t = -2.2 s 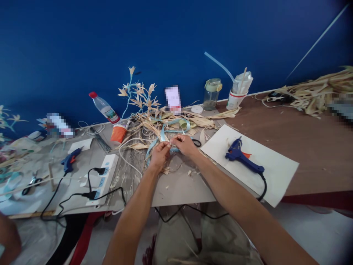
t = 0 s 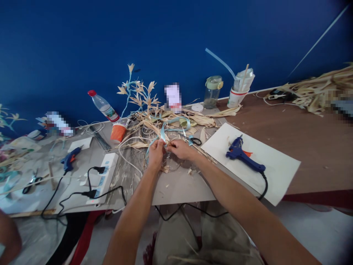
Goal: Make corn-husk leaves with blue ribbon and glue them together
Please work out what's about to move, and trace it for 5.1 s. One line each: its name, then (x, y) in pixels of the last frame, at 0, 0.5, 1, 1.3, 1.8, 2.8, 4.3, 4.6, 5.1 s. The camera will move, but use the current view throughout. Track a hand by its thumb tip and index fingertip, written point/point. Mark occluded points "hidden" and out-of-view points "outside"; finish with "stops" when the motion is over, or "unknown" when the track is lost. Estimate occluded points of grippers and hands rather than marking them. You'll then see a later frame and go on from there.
black-handled scissors: (194, 141) (194, 141) (194, 141) (194, 141) (194, 141) (181, 146) (183, 140) (179, 143) (177, 138)
small corn-husk leaf: (165, 144) (167, 142) (170, 143) (171, 144) (172, 147) hidden (165, 145) (166, 146) (169, 147)
right hand: (167, 148)/(170, 151) (168, 143)/(170, 147) (170, 142)/(170, 145) (172, 140)/(171, 144) (175, 134)/(177, 138) (183, 138)/(185, 137) (186, 141)/(187, 139) (182, 144)/(184, 141) (178, 139)/(177, 128)

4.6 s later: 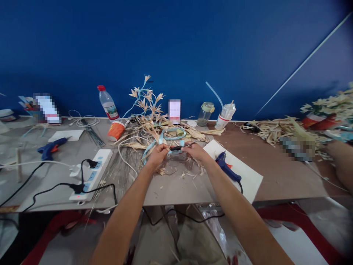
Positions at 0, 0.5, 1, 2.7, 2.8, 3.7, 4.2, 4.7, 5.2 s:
black-handled scissors: (181, 147) (183, 141) (192, 137) (179, 155) (179, 155) (184, 148) (180, 150) (178, 156) (178, 156)
right hand: (182, 149)/(182, 147) (182, 142)/(180, 135) (190, 139)/(185, 136) (179, 160)/(176, 162) (178, 160)/(176, 163) (179, 151)/(178, 148) (180, 155)/(180, 143) (178, 150)/(172, 146) (175, 152)/(174, 154)

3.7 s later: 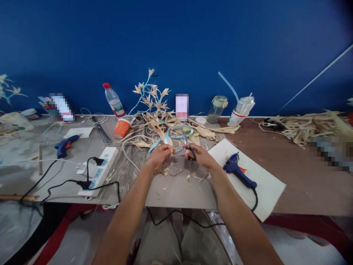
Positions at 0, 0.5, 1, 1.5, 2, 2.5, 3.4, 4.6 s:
small corn-husk leaf: (173, 150) (175, 151) (176, 152) (176, 153) (178, 151) (158, 140) (157, 141) (171, 142)
left hand: (173, 151)/(173, 153) (176, 152)/(174, 154) (178, 155)/(176, 157) (179, 154)/(177, 158) (179, 152)/(177, 154) (160, 137)/(158, 141) (154, 134)/(154, 142) (170, 142)/(171, 145)
right hand: (184, 152)/(182, 148) (185, 156)/(186, 142) (182, 150)/(176, 146) (179, 153)/(178, 154) (180, 150)/(180, 154) (179, 151)/(177, 148) (167, 164)/(164, 157) (175, 150)/(171, 145)

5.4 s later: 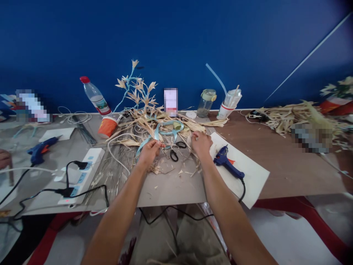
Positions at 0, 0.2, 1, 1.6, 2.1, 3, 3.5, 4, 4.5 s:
small corn-husk leaf: (162, 144) (162, 145) (163, 145) (160, 141) (156, 139) (159, 141) (160, 143) (168, 150) (170, 152)
pale corn-husk strip: hidden hidden (189, 140) (186, 125) (167, 139) (164, 141) (164, 142) (169, 148) (172, 147)
left hand: (161, 141)/(163, 146) (161, 141)/(164, 147) (161, 141)/(163, 147) (160, 140)/(162, 144) (156, 138)/(158, 141) (161, 142)/(163, 143) (162, 143)/(165, 144) (171, 151)/(172, 154) (172, 152)/(172, 156)
right hand: (194, 136)/(193, 134) (188, 143)/(188, 141) (190, 139)/(189, 138) (186, 135)/(190, 122) (172, 145)/(169, 134) (170, 148)/(163, 141) (171, 148)/(165, 143) (170, 144)/(169, 147) (172, 142)/(173, 147)

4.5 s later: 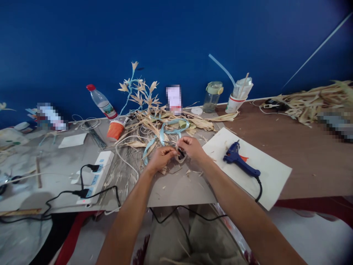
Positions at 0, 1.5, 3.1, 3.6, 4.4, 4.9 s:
black-handled scissors: (180, 153) (180, 153) (191, 142) (187, 145) (181, 149) (180, 149)
pale corn-husk strip: (177, 146) (178, 166) (178, 158) (176, 158) (173, 154) (173, 156)
left hand: (178, 152)/(178, 156) (173, 151)/(172, 156) (170, 146)/(171, 149) stops
right hand: (177, 142)/(178, 146) (194, 133)/(190, 133) (180, 145)/(177, 136) (178, 147)/(176, 137) (175, 151)/(174, 147) (176, 154)/(174, 148)

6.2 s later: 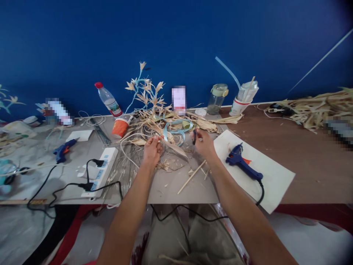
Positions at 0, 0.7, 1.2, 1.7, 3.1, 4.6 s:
black-handled scissors: (194, 137) (177, 146) (188, 142) (188, 149) (174, 149) (171, 149)
pale corn-husk strip: (175, 149) (170, 146) (172, 140) (169, 139) (170, 140) (175, 140)
right hand: (192, 134)/(192, 129) (176, 151)/(175, 139) (185, 144)/(187, 136) (184, 153)/(176, 145) (176, 155)/(174, 151) (172, 155)/(171, 148)

